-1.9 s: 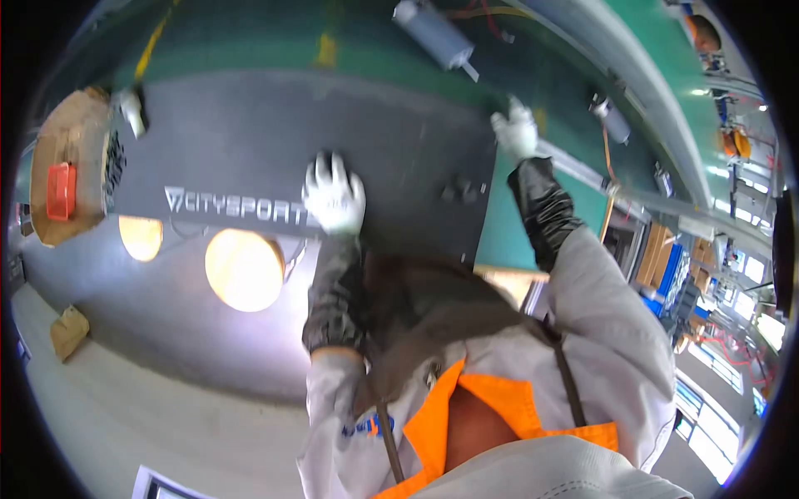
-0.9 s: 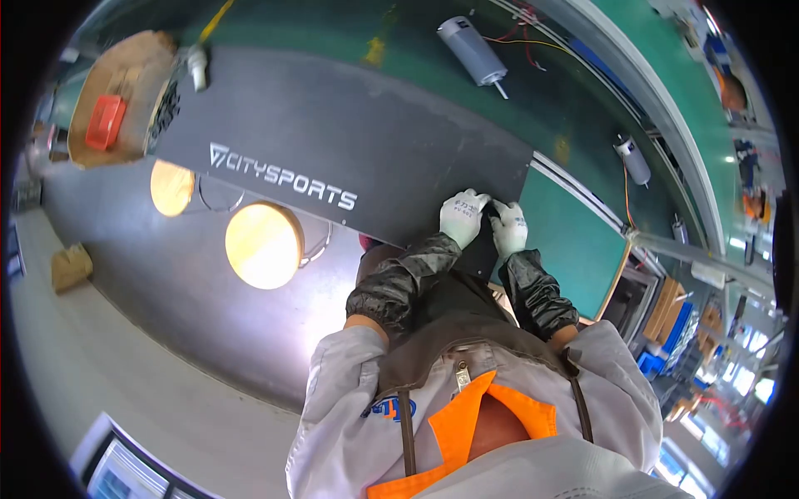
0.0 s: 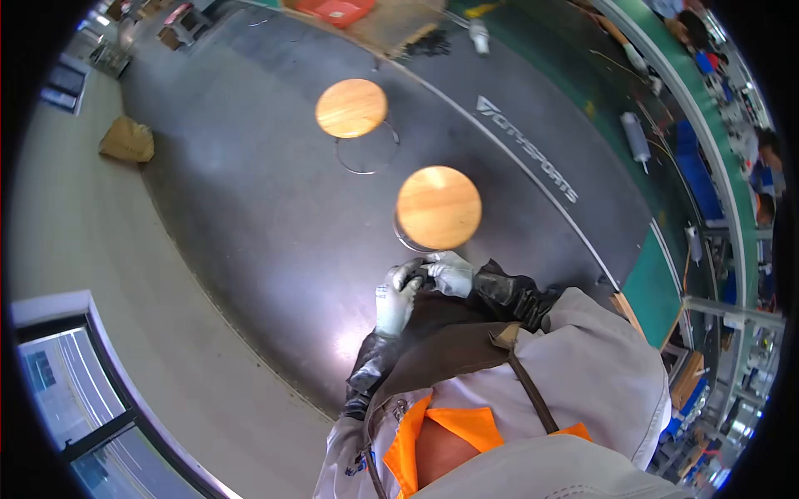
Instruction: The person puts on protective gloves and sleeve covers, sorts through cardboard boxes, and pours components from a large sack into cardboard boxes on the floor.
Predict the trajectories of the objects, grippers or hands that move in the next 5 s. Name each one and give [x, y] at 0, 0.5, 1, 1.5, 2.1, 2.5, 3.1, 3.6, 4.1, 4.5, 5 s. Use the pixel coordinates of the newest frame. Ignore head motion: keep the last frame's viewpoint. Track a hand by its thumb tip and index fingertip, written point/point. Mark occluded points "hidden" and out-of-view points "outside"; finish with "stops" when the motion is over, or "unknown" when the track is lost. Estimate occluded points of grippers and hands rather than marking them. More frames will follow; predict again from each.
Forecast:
small black pads (handful): [422, 269] [226, 179] [158, 103] [169, 39] [174, 11] [179, 2] [158, 13] [149, 17] outside outside outside
left hand: [417, 279]/[415, 261] [224, 184]/[222, 172] [155, 104]/[152, 97] [143, 70]/[144, 68] [136, 54]/[138, 54] [143, 40]/[145, 41] [138, 38]/[140, 38] [144, 26]/[147, 27] [155, 22]/[157, 22] [158, 25]/[160, 26] [172, 16]/[173, 15]
right hand: [420, 270]/[410, 267] [227, 175]/[221, 179] [160, 97]/[157, 101] [171, 35]/[169, 38] [174, 8]/[174, 9] outside [158, 11]/[158, 13] [149, 15]/[148, 16] outside outside [168, 6]/[171, 4]

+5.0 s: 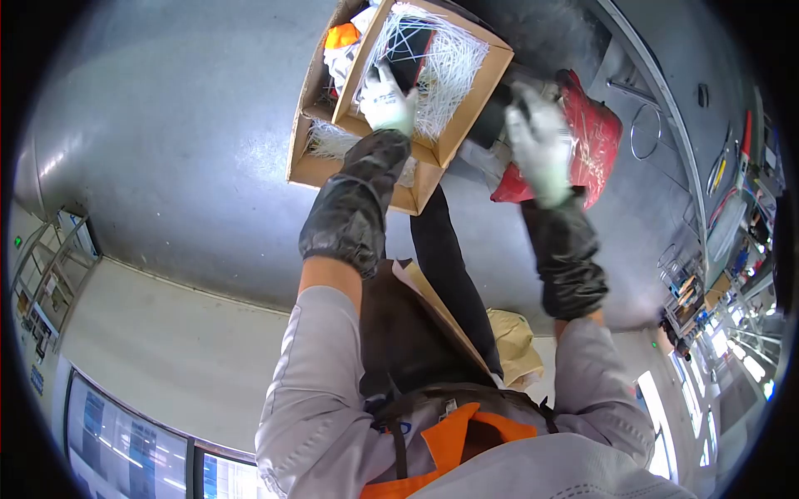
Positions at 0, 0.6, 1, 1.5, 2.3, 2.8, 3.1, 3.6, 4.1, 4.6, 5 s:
phone in red case: [408, 54] [428, 80] [440, 106] outside hidden hidden hidden hidden hidden hidden hidden
black key fob with keys: hidden [383, 99] [383, 99] [383, 99] [383, 99] [383, 99] [383, 99] [386, 108] [388, 118] [431, 127] [506, 140]
shallow square cardboard tray: [424, 77] [430, 76] [427, 74] [446, 96] [434, 78] [433, 89] [434, 90] [434, 90] [435, 89] [437, 87] [478, 87]
left hand: [414, 91]/[384, 66] [426, 102]/[396, 80] [417, 127]/[439, 124] unknown
right hand: [516, 108]/[527, 86] [463, 120]/[473, 121] [464, 122]/[476, 124] [462, 120]/[474, 124] [473, 124]/[479, 121] [475, 131]/[479, 127] [475, 130]/[479, 126] [473, 130]/[477, 126] [475, 130]/[479, 127] [473, 125]/[487, 119] [495, 120]/[524, 77]

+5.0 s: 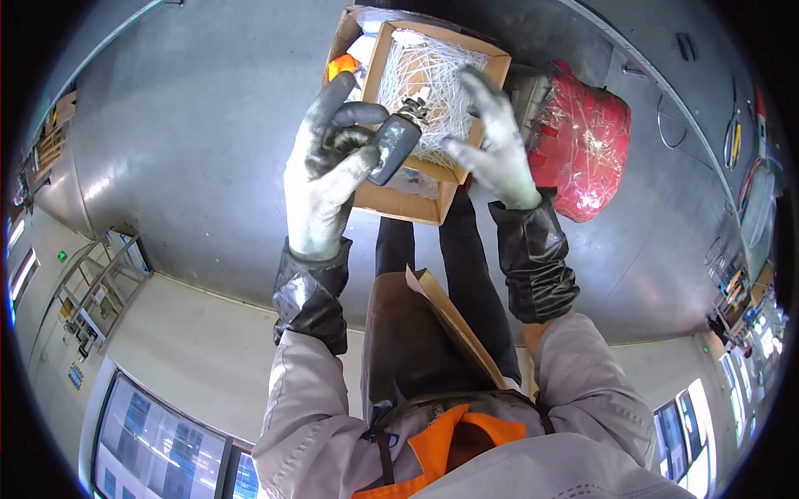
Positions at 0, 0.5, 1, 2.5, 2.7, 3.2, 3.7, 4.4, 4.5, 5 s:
black key fob with keys: [395, 143] [283, 116] hidden hidden hidden hidden hidden hidden hidden hidden
crumpled white tissue: [422, 95] [422, 95] [422, 95] [376, 101] [371, 102] [397, 110] [356, 177] [313, 274] [309, 296] [308, 217]
shallow square cardboard tray: [436, 97] [432, 96] hidden [426, 94] [426, 94] [426, 94] [426, 94] [409, 223] [389, 261] [395, 230]
pile of white zip tie offcuts: [434, 90] [434, 90] [434, 90] [434, 90] [434, 90] [434, 90] [434, 90] [410, 215] [385, 258] [382, 180]
left hand: [373, 149]/[346, 86] [260, 138]/[223, 57] unknown
right hand: [457, 124]/[479, 78] [461, 123]/[450, 114] unknown

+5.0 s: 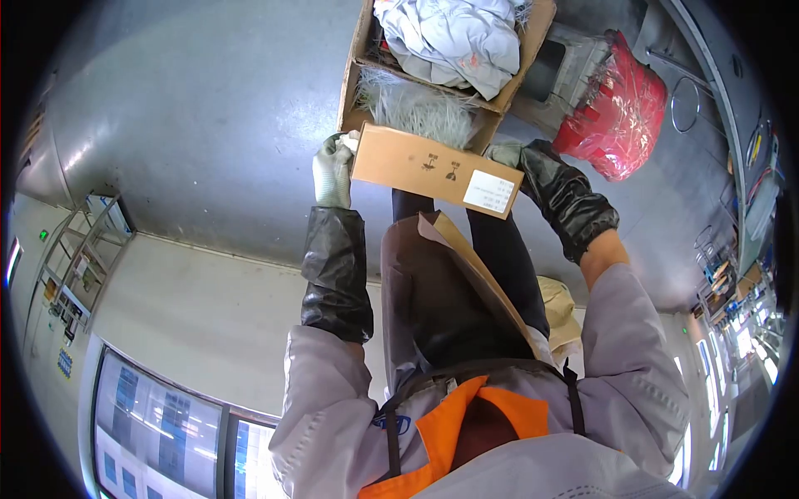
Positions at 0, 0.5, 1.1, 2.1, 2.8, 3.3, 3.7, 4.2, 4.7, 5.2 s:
crumpled white tissue: [348, 141] [341, 170] [353, 195] [463, 194] [384, 158] [431, 76] hidden hidden hidden hidden
shallow square cardboard tray: [436, 166] [430, 177] [436, 174] [424, 208] [464, 192] [476, 200] [475, 202] [459, 229] [519, 274] [577, 279]
pile of white zip tie offcuts: [422, 112] [410, 101] [410, 101] [410, 101] [410, 101] [410, 101] [410, 101] [410, 101] hidden hidden
left hand: [351, 142]/[350, 137] [343, 162]/[343, 157] [354, 188]/[353, 183] [464, 179]/[459, 174] [377, 135]/[367, 128] [430, 59]/[420, 54] [461, 39]/[453, 34] [500, 5]/outside [564, 297]/[558, 278] [593, 311]/[595, 294]
right hand: [481, 169]/[481, 165] [489, 162]/[488, 170] [496, 169]/[502, 167] [497, 185]/[494, 167] [532, 191]/[534, 189] [546, 210]/[549, 206] [539, 235]/[540, 229] [493, 290]/[494, 286] [512, 338]/[512, 335] [545, 351]/[544, 344]

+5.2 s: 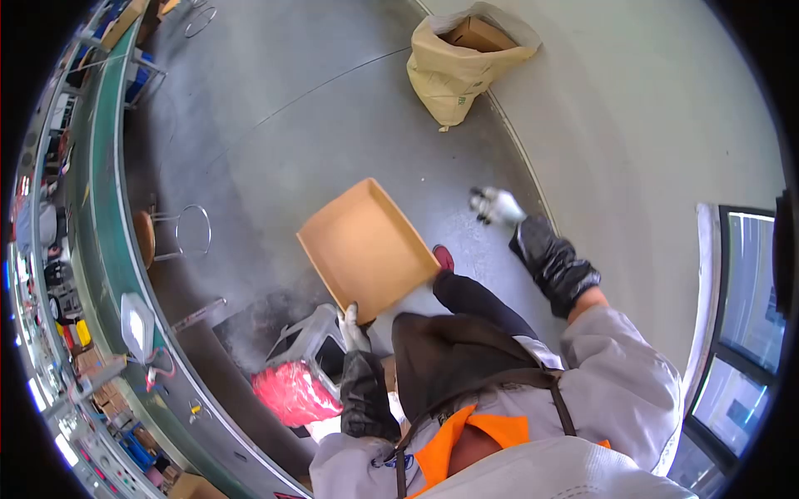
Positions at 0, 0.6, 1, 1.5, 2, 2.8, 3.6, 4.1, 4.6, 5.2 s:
shallow square cardboard tray: [368, 249] [347, 142] [351, 132] stops
shallow rectangular cardboard tray: [479, 36] [479, 36] [474, 46] [498, 33] [437, 87] [403, 188] [386, 206] stops
large tan sack: [464, 65] [464, 65] [464, 65] [464, 65] [464, 65] [453, 65] [429, 56] [444, 121] [414, 173] [382, 152]
left hand: [353, 305]/[346, 295] [336, 141]/[323, 151] [398, 85]/[396, 91] [463, 28]/[460, 46] [418, 114]/[402, 110] [381, 200]/[366, 197] [450, 171]/[445, 181] [452, 226]/[448, 231] [466, 263]/[455, 276] [432, 194]/[426, 208]
right hand: [473, 201]/[471, 192] [478, 37]/[485, 16] [477, 57]/[471, 48] [499, 43]/[497, 42] [462, 89]/[460, 89] [503, 68]/[493, 66] [462, 24]/[462, 23] [460, 60]/[462, 57] [377, 93]/[374, 96] [330, 85]/[325, 88]

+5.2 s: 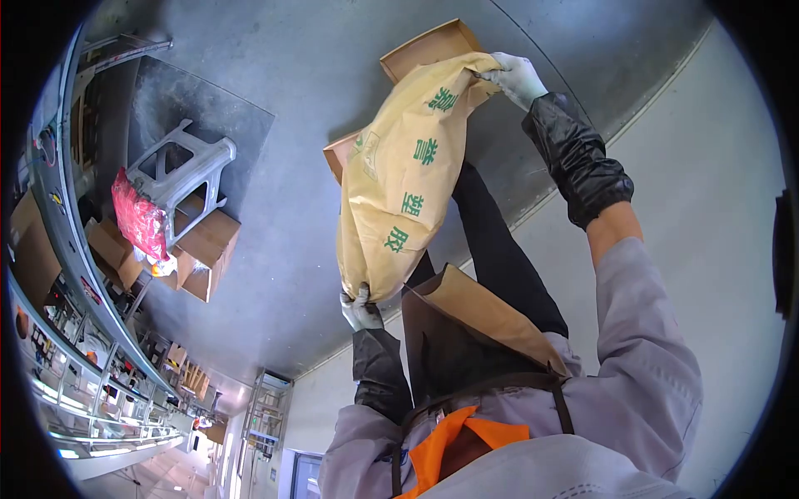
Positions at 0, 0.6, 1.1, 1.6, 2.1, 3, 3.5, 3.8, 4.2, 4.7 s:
large tan sack: [402, 175] [412, 161] [386, 206] [365, 240] [344, 280] [322, 318] [322, 329] stops
left hand: [365, 285]/[350, 277] [382, 308]/[367, 300] [366, 326]/[355, 319] [359, 320]/[348, 315] [349, 322]/[338, 318] [322, 372]/[314, 365] [327, 385]/[319, 378] [327, 387]/[320, 378] [328, 387]/[321, 378] [329, 393]/[323, 382]
right hand: [481, 73]/[475, 63] [482, 72]/[476, 63] [463, 128]/[458, 118] [431, 214]/[426, 202] [391, 303]/[385, 295] [369, 249]/[367, 239] [378, 250]/[377, 238] [375, 256]/[372, 244] [372, 255]/[368, 249] [380, 242]/[376, 235]

